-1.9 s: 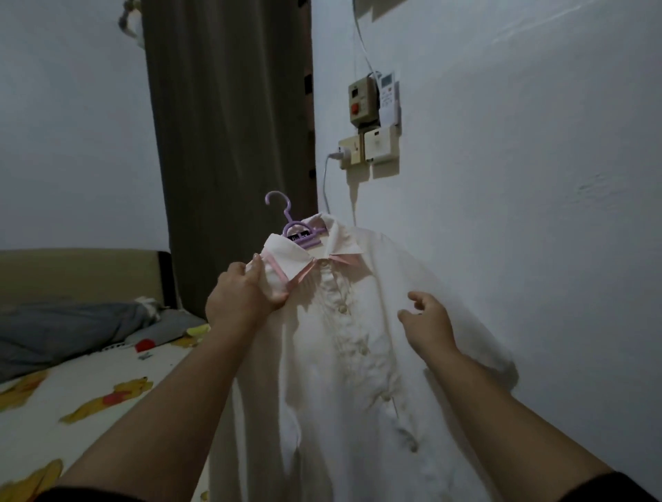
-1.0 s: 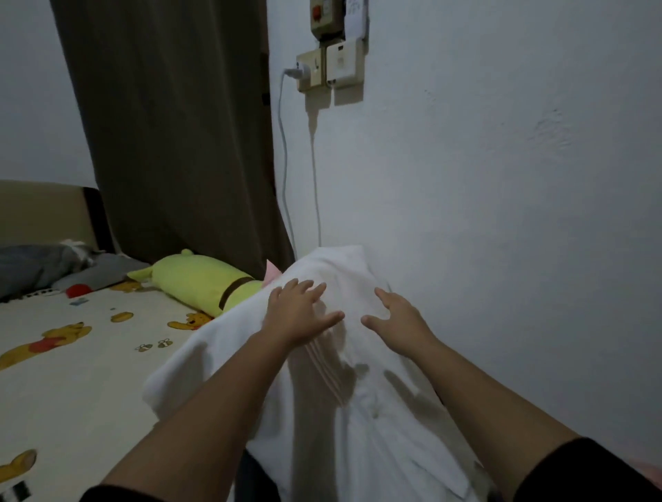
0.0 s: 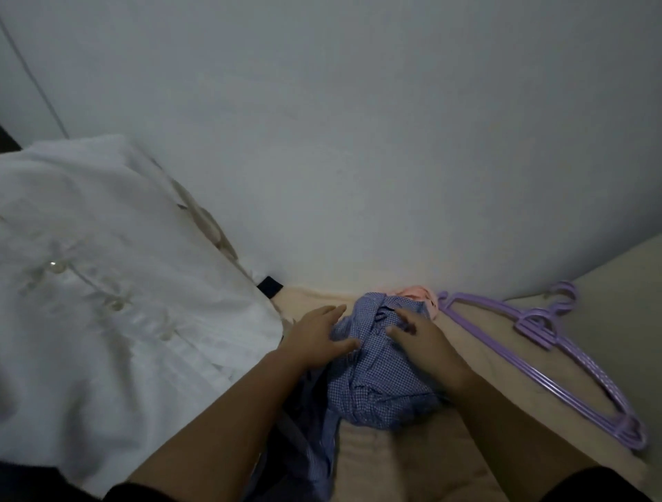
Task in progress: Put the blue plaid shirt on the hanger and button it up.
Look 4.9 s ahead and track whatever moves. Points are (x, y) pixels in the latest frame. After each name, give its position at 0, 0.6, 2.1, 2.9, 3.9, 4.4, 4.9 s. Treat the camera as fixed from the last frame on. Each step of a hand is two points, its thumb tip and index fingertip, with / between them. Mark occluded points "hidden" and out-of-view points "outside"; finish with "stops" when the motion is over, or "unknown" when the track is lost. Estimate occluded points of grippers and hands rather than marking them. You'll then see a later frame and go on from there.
blue plaid shirt: (378, 367) (401, 365) (406, 385) (320, 333) (356, 226) (342, 182) (437, 110)
left hand: (361, 341)/(342, 301) (399, 328)/(386, 298) (408, 283)/(406, 285) (227, 172)/(283, 123) (245, 33)/(297, 1) outside outside
right hand: (384, 326)/(392, 304) (439, 338)/(436, 320) (446, 295)/(425, 271) (336, 276)/(336, 250) (440, 57)/(453, 31) (423, 177)/(390, 133) outside

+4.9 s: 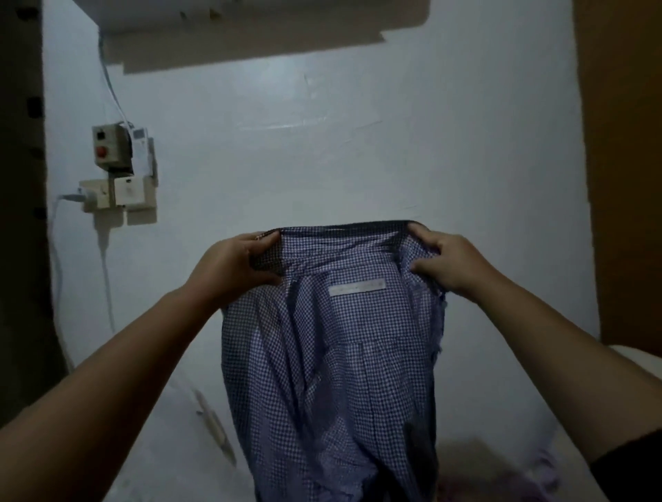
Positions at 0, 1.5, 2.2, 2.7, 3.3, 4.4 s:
blue plaid shirt: (336, 373) outside outside outside outside outside
left hand: (279, 283)/(276, 229) outside/(376, 473) outside outside outside outside
right hand: (411, 266)/(408, 222) outside/(477, 489) outside outside outside outside

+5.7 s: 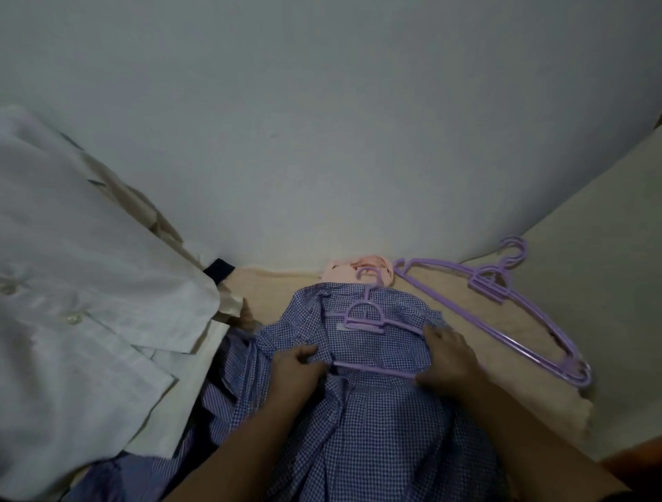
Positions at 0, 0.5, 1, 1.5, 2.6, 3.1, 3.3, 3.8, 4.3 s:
blue plaid shirt: (367, 414) (382, 404) (376, 401) (371, 387) (356, 417) (352, 407) (352, 405) (346, 404) (341, 402)
purple plastic hanger: (364, 321) (368, 321) (364, 320) (352, 301) (364, 317) stops
left hand: (326, 365)/(317, 346) (379, 346)/(361, 302) (359, 370)/(349, 312) (347, 341)/(341, 290) (330, 358)/(303, 338) (327, 338)/(307, 337) (327, 337)/(306, 335) (326, 340)/(305, 334) (321, 342)/(304, 336)
right hand: (404, 374)/(422, 317) (435, 328)/(448, 320) (454, 323)/(454, 336) (457, 286)/(448, 297) (390, 360)/(386, 354) (366, 360)/(366, 347) (365, 354)/(366, 342) (356, 342)/(354, 337) (355, 346)/(356, 338)

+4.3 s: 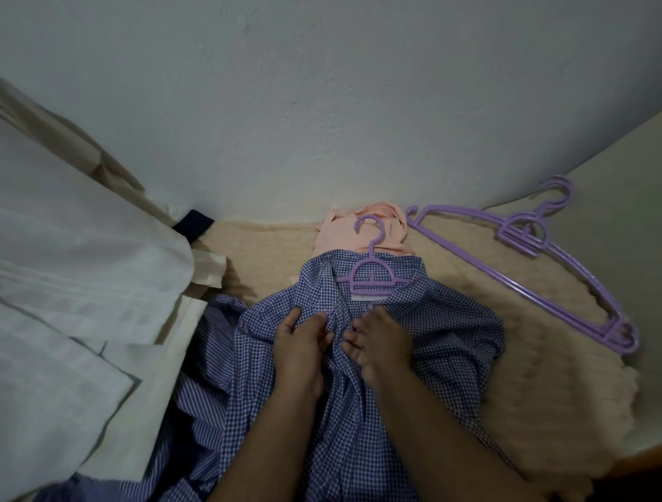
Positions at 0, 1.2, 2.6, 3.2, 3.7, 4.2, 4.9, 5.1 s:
blue plaid shirt: (352, 383) (385, 402) (375, 391) (372, 405) (367, 408) (378, 420) (385, 431) (385, 432)
left hand: (325, 312)/(303, 304) (383, 318)/(350, 308) (387, 335)/(362, 325) (354, 348)/(335, 340) (370, 374)/(346, 356) (368, 388)/(352, 366) (389, 395)/(359, 361) (386, 398)/(356, 355)
right hand: (365, 316)/(365, 304) (398, 316)/(392, 326) (415, 324)/(414, 322) (396, 358)/(394, 351) (374, 370)/(379, 346) (398, 384)/(413, 369) (391, 395)/(411, 387) (396, 395)/(414, 386)

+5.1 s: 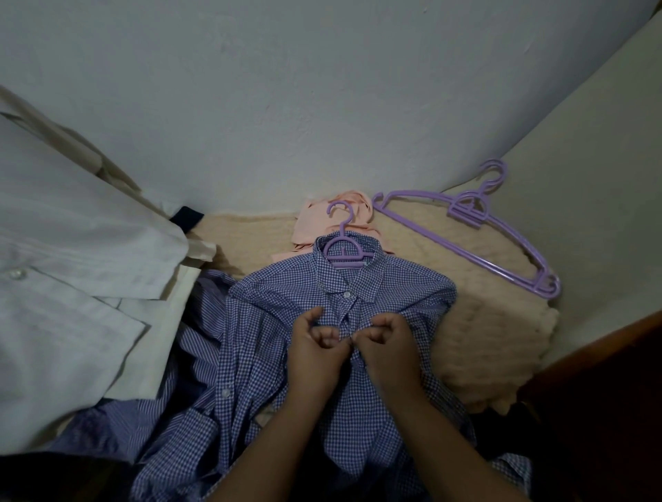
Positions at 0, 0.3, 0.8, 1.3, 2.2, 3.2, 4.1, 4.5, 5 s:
left hand: (350, 337)/(325, 307) (342, 336)/(325, 301) (348, 339)/(327, 303) (346, 339)/(327, 305) (355, 336)/(336, 313) (352, 325)/(339, 317) (346, 363)/(350, 371) (347, 360)/(353, 378) (346, 362)/(344, 390)
right hand: (357, 334)/(369, 323) (359, 333)/(370, 321) (355, 333)/(374, 325) (355, 329)/(375, 328) (354, 326)/(367, 321) (357, 285)/(352, 281) (360, 359)/(364, 351) (363, 359)/(364, 352) (355, 364)/(362, 362)

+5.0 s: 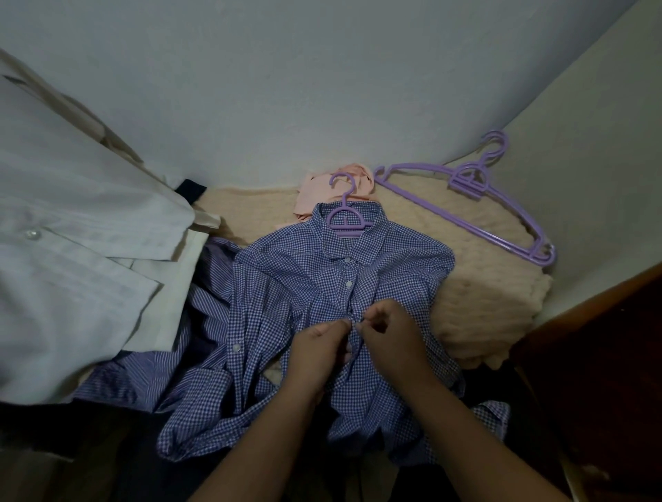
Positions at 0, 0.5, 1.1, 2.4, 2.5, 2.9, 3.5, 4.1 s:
blue plaid shirt: (352, 326) (353, 325) (360, 320) (357, 313) (357, 319) (347, 320) stops
left hand: (350, 320)/(348, 343) (350, 325)/(356, 328) (363, 328)/(362, 330) (334, 304)/(339, 293) (342, 315)/(337, 299) (323, 320)/(327, 303) (332, 322)/(332, 315) (342, 328)/(330, 308)
right hand: (358, 322)/(365, 319) (361, 321)/(361, 319) (365, 316)/(369, 311) (391, 303)/(388, 283) (381, 306)/(381, 290) (359, 311)/(362, 302) (345, 324)/(344, 314) (355, 323)/(346, 311)

